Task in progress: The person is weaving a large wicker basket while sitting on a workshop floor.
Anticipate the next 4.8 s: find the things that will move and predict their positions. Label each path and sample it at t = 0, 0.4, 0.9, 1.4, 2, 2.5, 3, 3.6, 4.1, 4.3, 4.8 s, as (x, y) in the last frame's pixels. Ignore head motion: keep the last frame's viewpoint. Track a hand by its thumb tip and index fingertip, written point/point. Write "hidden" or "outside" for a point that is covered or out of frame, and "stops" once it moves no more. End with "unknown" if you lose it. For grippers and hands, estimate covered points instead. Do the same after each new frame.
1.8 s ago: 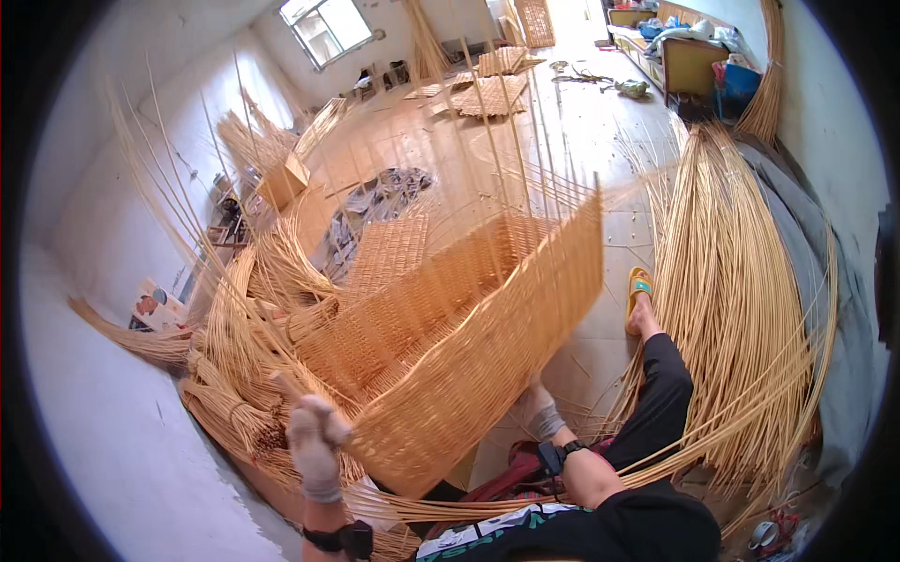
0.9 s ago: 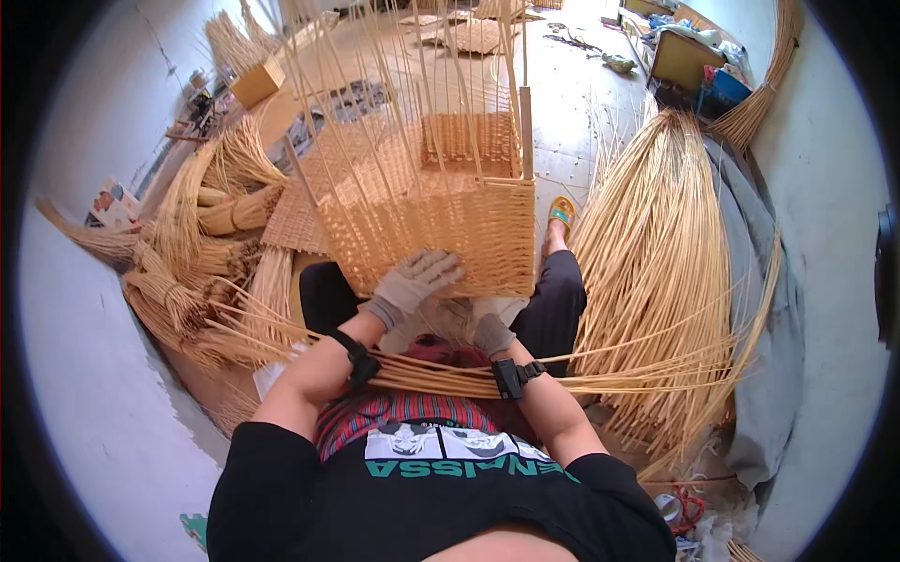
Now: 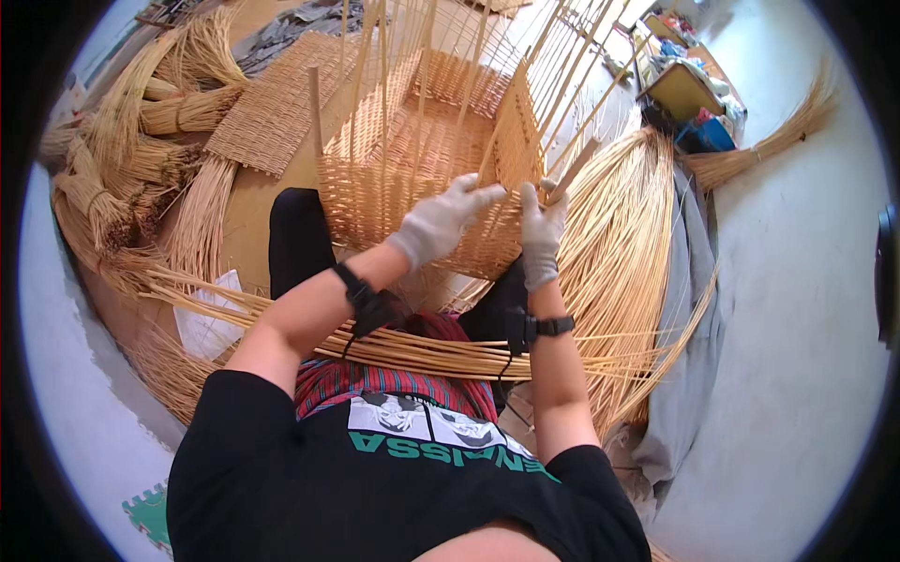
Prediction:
thin willow rod: hidden hidden hidden hidden hidden hidden hidden (561, 244) (676, 242) (658, 231) (615, 76)
left hand: (466, 212)/(494, 190) (391, 255)/(395, 252) (375, 240)/(387, 228) (367, 249)/(375, 248) (372, 247)/(380, 245) (379, 244)/(390, 240) (361, 286)/(366, 276) (427, 223)/(439, 211) (475, 184)/(471, 146) (480, 172)/(471, 128) (531, 167)/(521, 178)
right hand: (525, 192)/(543, 189) (507, 177)/(509, 148) (552, 428)/(536, 405) (450, 340)/(461, 333) (486, 264)/(522, 250) (484, 262)/(521, 253) (438, 332)/(441, 321) (561, 261)/(566, 236) (661, 230)/(666, 229) (636, 218)/(638, 219) (611, 86)/(613, 84)

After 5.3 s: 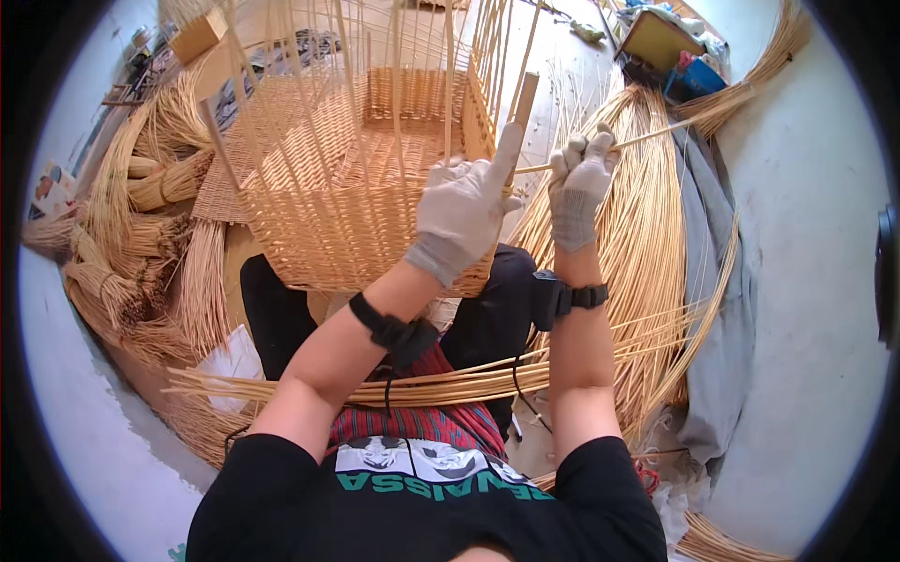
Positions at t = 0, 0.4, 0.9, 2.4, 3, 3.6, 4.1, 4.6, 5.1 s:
thin willow rod: (619, 146) (633, 159) (428, 180) hidden hidden hidden hidden hidden hidden
thin willow rod: hidden hidden hidden (437, 342) (612, 232) (621, 216) (501, 18) (553, 6) (662, 187)
left hand: (512, 192)/(508, 124) (507, 192)/(505, 125) (478, 163)/(469, 120) (359, 318)/(364, 304) (388, 233)/(389, 209) (420, 181)/(412, 156) (449, 163)/(443, 188) (449, 160)/(450, 183) (470, 164)/(452, 174)
right hand: (603, 137)/(599, 127) (628, 164)/(600, 157) (447, 200)/(445, 183) (453, 343)/(460, 334) (586, 233)/(595, 219) (592, 210)/(592, 203) (515, 13)/outside (525, 33)/(522, 31) (621, 181)/(592, 170)

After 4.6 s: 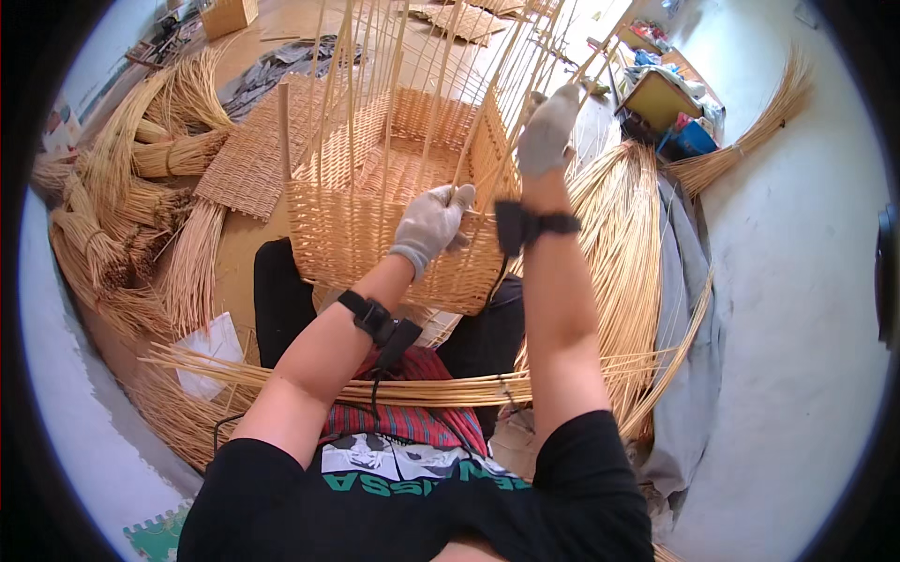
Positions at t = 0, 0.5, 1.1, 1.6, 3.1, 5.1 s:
thin willow rod: (584, 70) (648, 232) (628, 224) (628, 224) (628, 224) (678, 190)
thin willow rod: hidden hidden hidden hidden (588, 261) (644, 277)
left hand: (471, 186)/(466, 208) (488, 194)/(469, 200) (357, 345)/(355, 329) (197, 266)/(196, 258) (383, 223)/(376, 178) (515, 210)/(515, 178)
right hand: (555, 88)/(551, 85) (614, 224)/(591, 213) (413, 338)/(421, 335) (588, 335)/(595, 325) (545, 235)/(548, 235) (649, 178)/(666, 159)

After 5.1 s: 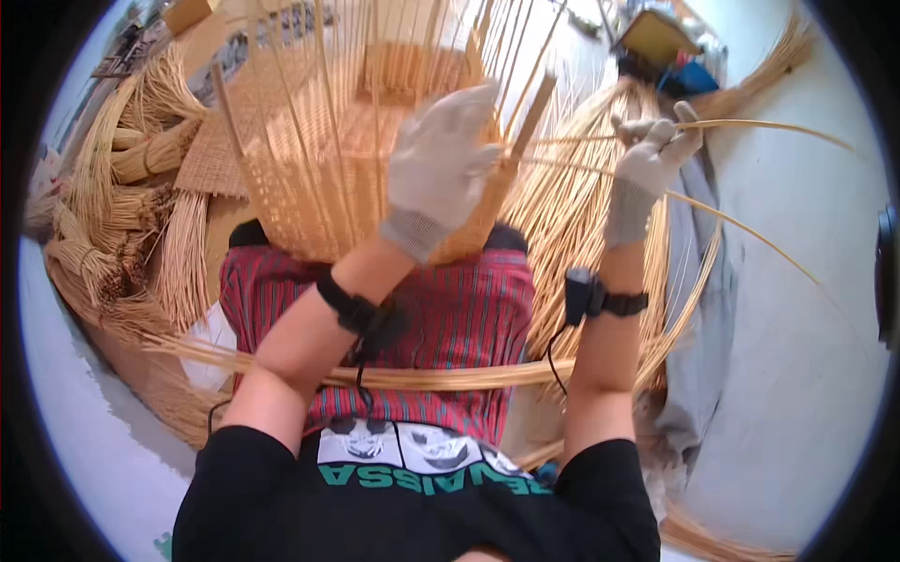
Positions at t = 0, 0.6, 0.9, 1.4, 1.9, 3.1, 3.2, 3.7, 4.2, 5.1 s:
thin willow rod: (689, 125) (373, 172) (391, 156) (598, 65) hidden hidden hidden hidden hidden hidden
thin willow rod: hidden hidden hidden hidden hidden (264, 267) (239, 271) (373, 193) (118, 62) (461, 29)
left hand: (497, 154)/(493, 117) (505, 173)/(506, 120) (366, 109)/(399, 107) (603, 99)/(594, 42) (349, 331)/(349, 325) (336, 185)/(316, 137) (333, 180)/(315, 138) (389, 161)/(378, 164) (382, 131)/(374, 155) (460, 143)/(448, 160)
right hand: (654, 111)/(672, 90) (462, 158)/(484, 106) (489, 154)/(524, 137) (509, 130)/(532, 134) (378, 316)/(375, 288) (554, 196)/(553, 201) (514, 183)/(516, 190) (487, 163)/(489, 166) (389, 13)/outside (511, 94)/(540, 66)

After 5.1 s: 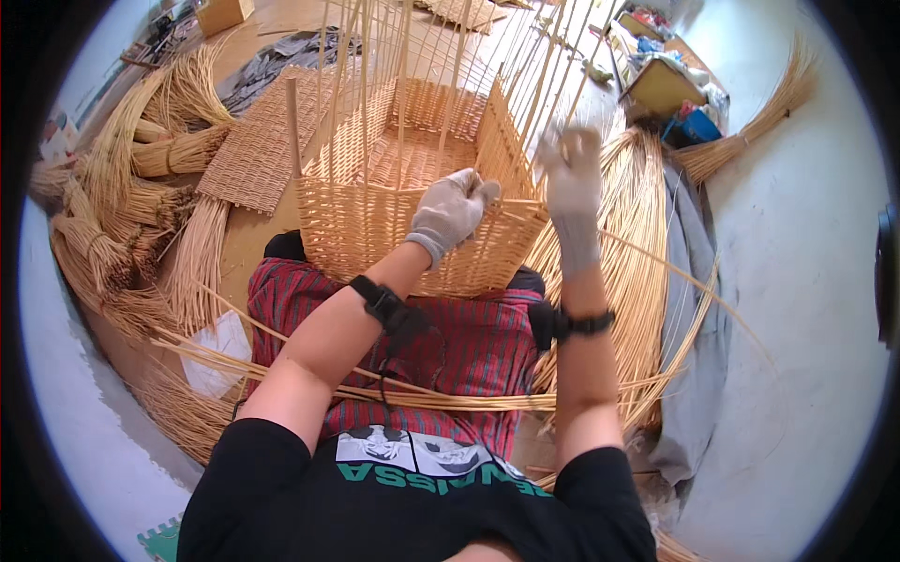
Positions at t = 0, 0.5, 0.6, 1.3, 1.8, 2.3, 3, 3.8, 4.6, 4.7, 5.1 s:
large wicker basket: (419, 190) (414, 199) (410, 202) (387, 194) (410, 190) (413, 189) (411, 193) (418, 183) stops
thin willow rod: (570, 126) (579, 284) (562, 262) (562, 262) (562, 262) (562, 262) (562, 262) (737, 275) (649, 245) stops
thin willow rod: hidden hidden hidden (363, 284) (465, 261) (440, 130) (545, 216) (645, 223) (573, 176) (680, 246) (645, 218)
left hand: (495, 188)/(482, 202) (497, 184)/(489, 184) (480, 201)/(479, 177) (373, 267)/(373, 251) (347, 200)/(336, 160) (406, 178)/(398, 191) (408, 174)/(398, 192) (427, 159)/(418, 143) (459, 184)/(443, 196) (467, 183)/(449, 191) (459, 160)/(450, 178)
right hand: (544, 149)/(570, 125) (580, 255)/(570, 251) (469, 302)/(463, 296) (436, 262)/(445, 234) (534, 237)/(536, 239) (495, 116)/(505, 105) (540, 204)/(524, 200) (554, 204)/(559, 199) (578, 170)/(563, 168) (594, 226)/(564, 220) (602, 193)/(590, 189)

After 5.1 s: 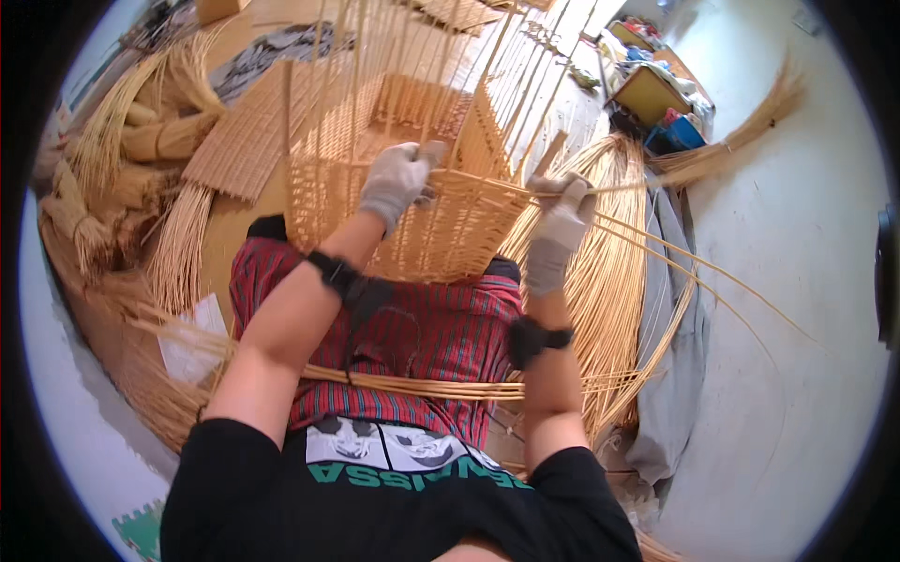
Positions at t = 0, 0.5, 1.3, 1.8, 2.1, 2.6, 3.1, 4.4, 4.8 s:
thin willow rod: (619, 188) (575, 96) (616, 149) stops
thin willow rod: hidden hidden (429, 381) (403, 197) (462, 218) (494, 220) (526, 201) (554, 169) (564, 218)
left hand: (443, 147)/(433, 165) (506, 167)/(493, 182) (306, 299)/(319, 282) (254, 225)/(260, 222) (312, 206)/(307, 200) (313, 182)/(309, 142) (310, 184)/(307, 146) (371, 154)/(354, 163) (393, 142)/(387, 134)
right hand: (581, 180)/(569, 177) (551, 119)/(572, 116) (421, 378)/(425, 372) (554, 255)/(570, 238) (472, 224)/(480, 218) (527, 231)/(530, 219) (527, 200)/(528, 196) (465, 173)/(463, 165) (517, 196)/(526, 193)

